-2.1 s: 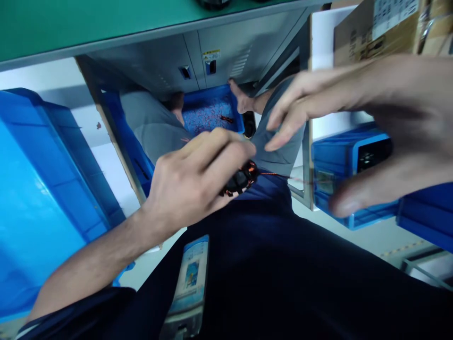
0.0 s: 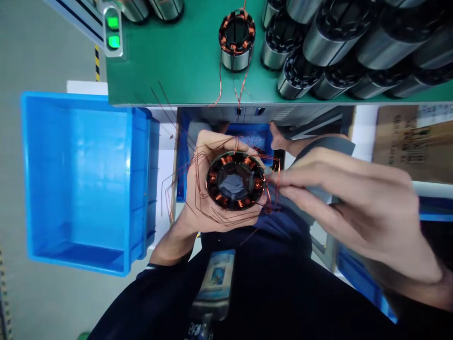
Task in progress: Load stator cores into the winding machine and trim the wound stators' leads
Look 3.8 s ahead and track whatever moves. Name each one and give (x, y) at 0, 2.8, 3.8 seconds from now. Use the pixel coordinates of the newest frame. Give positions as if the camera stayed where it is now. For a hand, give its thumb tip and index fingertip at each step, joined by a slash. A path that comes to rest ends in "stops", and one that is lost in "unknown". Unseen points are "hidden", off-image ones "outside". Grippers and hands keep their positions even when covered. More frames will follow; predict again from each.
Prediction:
copper-wound stator with wire leads: (236, 180) (271, 191) (254, 198)
right hand: (283, 200)/(264, 188) (284, 208)/(289, 188) (272, 220)/(274, 203)

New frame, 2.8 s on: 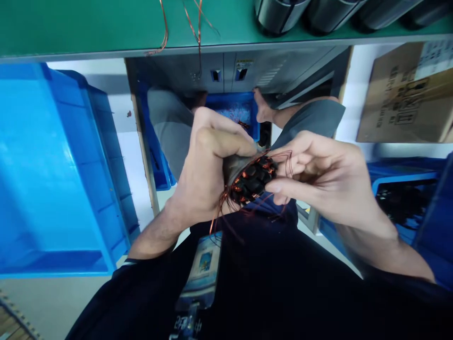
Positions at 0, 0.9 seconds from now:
copper-wound stator with wire leads: (249, 178) (230, 187)
left hand: (290, 201)/(251, 154) (255, 215)/(234, 159)
right hand: (267, 200)/(274, 169) (251, 216)/(256, 190)

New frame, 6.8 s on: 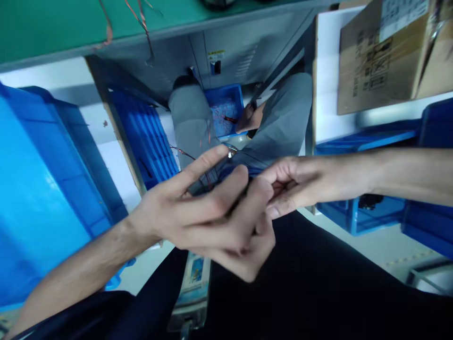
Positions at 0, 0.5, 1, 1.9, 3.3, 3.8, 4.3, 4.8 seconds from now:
copper-wound stator with wire leads: (248, 194) (118, 140) outside stops
copper-wound stator with wire leads: hidden hidden hidden outside (109, 180) (155, 165) (181, 150) (201, 146)
left hand: (240, 216)/(249, 224) (156, 147)/(118, 106) outside outside (209, 174)/(175, 103) (218, 188)/(177, 128) (240, 171)/(192, 111) (205, 139)/(233, 129)

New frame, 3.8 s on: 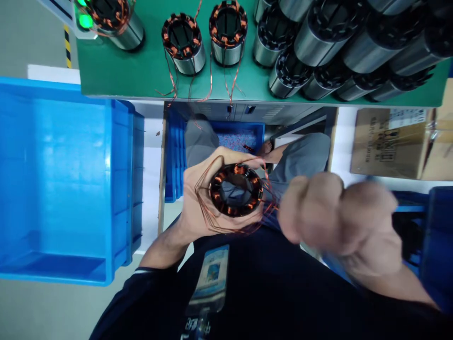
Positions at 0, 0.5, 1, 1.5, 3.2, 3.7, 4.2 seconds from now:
copper-wound stator with wire leads: (236, 190) (243, 180) (248, 177) (240, 179) (236, 193) (251, 215) (275, 197)
left hand: (267, 215)/(255, 170) (279, 205)/(261, 159) (258, 176)/(271, 169) (262, 204)/(257, 169) (257, 190)/(256, 174) (293, 233)/(284, 200) (229, 200)/(248, 223)
right hand: (281, 245)/(289, 257) (293, 205)/(285, 182) (268, 211)/(272, 202) (259, 220)/(258, 219) (315, 185)/(308, 156) (289, 203)/(273, 201) (294, 207)/(300, 222)

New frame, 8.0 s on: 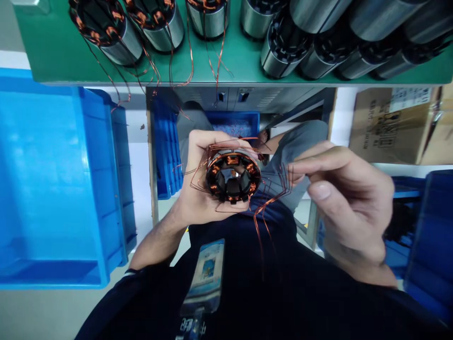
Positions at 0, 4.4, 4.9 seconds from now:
copper-wound stator with wire leads: (233, 177) (256, 180) (237, 186)
left hand: (261, 224)/(234, 152) (258, 198)/(267, 169) (260, 220)/(260, 169)
right hand: (292, 188)/(282, 167) (267, 209)/(280, 219) (276, 228)/(282, 197)

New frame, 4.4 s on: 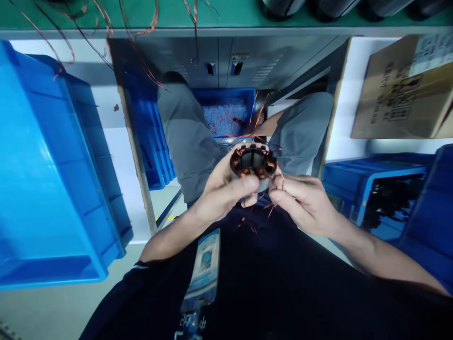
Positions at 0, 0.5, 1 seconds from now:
copper-wound stator with wire leads: (253, 165) (230, 173) (238, 151)
left hand: (256, 187)/(267, 151) (260, 215)/(258, 151) (245, 184)/(246, 135)
right hand: (267, 197)/(282, 208) (278, 222)/(286, 185) (275, 192)/(280, 180)

